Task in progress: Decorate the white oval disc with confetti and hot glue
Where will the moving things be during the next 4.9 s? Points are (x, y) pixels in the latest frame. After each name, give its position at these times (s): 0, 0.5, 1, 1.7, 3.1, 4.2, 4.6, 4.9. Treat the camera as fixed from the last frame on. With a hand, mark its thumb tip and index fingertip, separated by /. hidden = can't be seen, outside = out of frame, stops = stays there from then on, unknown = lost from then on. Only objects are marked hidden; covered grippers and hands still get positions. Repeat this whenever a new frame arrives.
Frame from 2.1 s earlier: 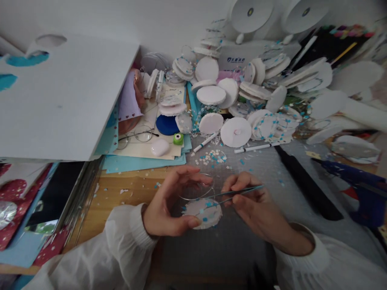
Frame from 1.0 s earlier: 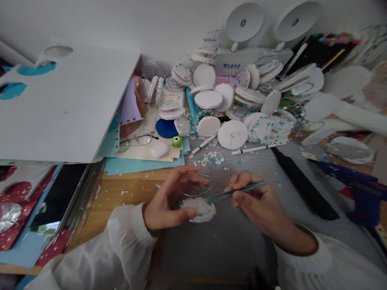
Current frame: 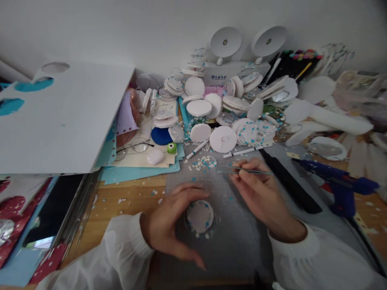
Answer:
white oval disc with wire spiral and confetti: (200, 216) (200, 216) (200, 216) (200, 216) (193, 232) (193, 230) (194, 233) (192, 236)
teal tweezers: (247, 170) (224, 193) (238, 176) (246, 173) (241, 194) (242, 203) (242, 205) (244, 205)
left hand: (201, 262)/(210, 197) (195, 201)/(198, 194) (181, 181)/(182, 181) (182, 191)/(186, 175) (177, 215)/(209, 210) (184, 207)/(209, 215) (184, 211)/(210, 218) (182, 212)/(209, 222)
right hand: (241, 172)/(248, 169) (220, 197)/(226, 194) (231, 179)/(238, 176) (239, 172)/(243, 171) (240, 195)/(238, 193) (235, 206)/(236, 204) (237, 207)/(236, 205) (243, 208)/(241, 204)

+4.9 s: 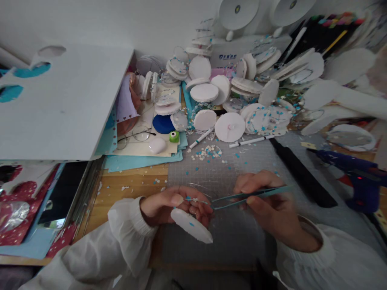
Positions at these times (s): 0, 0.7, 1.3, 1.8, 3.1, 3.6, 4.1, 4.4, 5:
white oval disc with wire spiral and confetti: (192, 225) (205, 211) (194, 183) (193, 184) (194, 201) (194, 185) (194, 196) (195, 202) (199, 218)
teal tweezers: (249, 197) (263, 190) (265, 226) (260, 234) (252, 181) (248, 194) (257, 184) (257, 180) (249, 213)
left hand: (182, 201)/(211, 212) (197, 232)/(208, 189) (200, 204)/(191, 199) (199, 202)/(191, 205) (203, 218)/(195, 188) (201, 212)/(197, 169) unknown
right hand: (248, 199)/(246, 195) (259, 188)/(258, 185) (251, 223)/(253, 217) (245, 226)/(243, 227) (249, 178)/(252, 186) (238, 191)/(239, 192) (247, 182)/(245, 179) (244, 179)/(241, 175) (234, 210)/(231, 205)

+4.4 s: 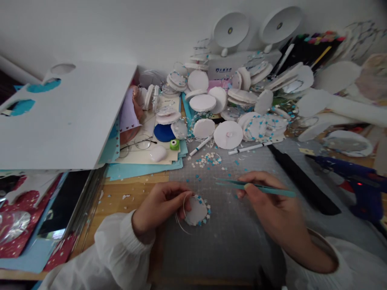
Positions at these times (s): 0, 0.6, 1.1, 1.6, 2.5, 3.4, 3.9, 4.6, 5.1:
white oval disc with wire spiral and confetti: (196, 210) (201, 227) (205, 223) (205, 225) (206, 221) (208, 222) (209, 219) (201, 205) (201, 205)
teal tweezers: (256, 188) (249, 221) (244, 229) (239, 235) (235, 189) (248, 212) (250, 207) (270, 186) (294, 250)
left hand: (196, 193)/(196, 200) (199, 196)/(197, 204) (199, 195)/(199, 202) (200, 196)/(199, 201) (200, 201)/(200, 204) (200, 203)/(203, 205) (202, 199)/(205, 206) (195, 193)/(202, 182) (227, 263)/(224, 263)
right hand: (244, 186)/(241, 182) (235, 219)/(232, 213) (230, 225)/(225, 219) (230, 229)/(221, 222) (235, 183)/(235, 190) (235, 210)/(231, 211) (234, 206)/(234, 208) (266, 184)/(264, 184) (297, 251)/(282, 240)

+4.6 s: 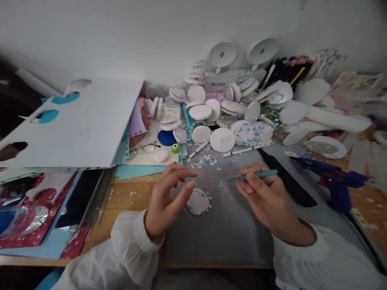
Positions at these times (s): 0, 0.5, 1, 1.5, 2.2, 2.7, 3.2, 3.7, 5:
teal tweezers: (249, 176) (255, 210) (254, 208) (232, 182) (233, 185) (221, 187) (219, 190) (222, 186) (233, 184)
left hand: (193, 183)/(199, 176) (214, 224)/(212, 226) (208, 224)/(210, 226) (199, 190)/(201, 190) (201, 194)/(204, 194) (203, 199)/(205, 198) (203, 201)/(205, 200) (195, 195)/(201, 193) (202, 200)/(204, 199)
right hand: (246, 175)/(246, 176) (255, 208)/(249, 207) (254, 204)/(250, 200) (227, 182)/(225, 181) (225, 186)/(227, 185) (221, 182)/(222, 186) (220, 185)/(221, 189) (225, 181)/(225, 185) (232, 183)/(231, 183)

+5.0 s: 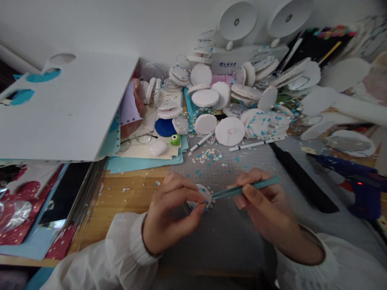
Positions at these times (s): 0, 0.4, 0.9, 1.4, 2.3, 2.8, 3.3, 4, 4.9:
teal tweezers: (245, 188) (242, 193) (238, 194) (229, 197) (234, 282) outside (181, 250) (182, 224) (193, 225)
blue hot glue gun: (357, 176) (357, 176) (357, 176) (357, 176) (357, 176) (357, 176) outside (264, 180) (269, 189)
left hand: (205, 205)/(208, 205) (205, 206)/(209, 207) (204, 206)/(209, 205) (200, 198)/(202, 202) (231, 282)/outside (204, 259)/(193, 286) (184, 220)/(176, 239) (192, 212)/(182, 224) (198, 221)/(190, 228)
right hand: (245, 186)/(243, 186) (238, 192)/(239, 191) (234, 192)/(232, 192) (223, 201)/(220, 201) (230, 282)/(221, 269) unknown

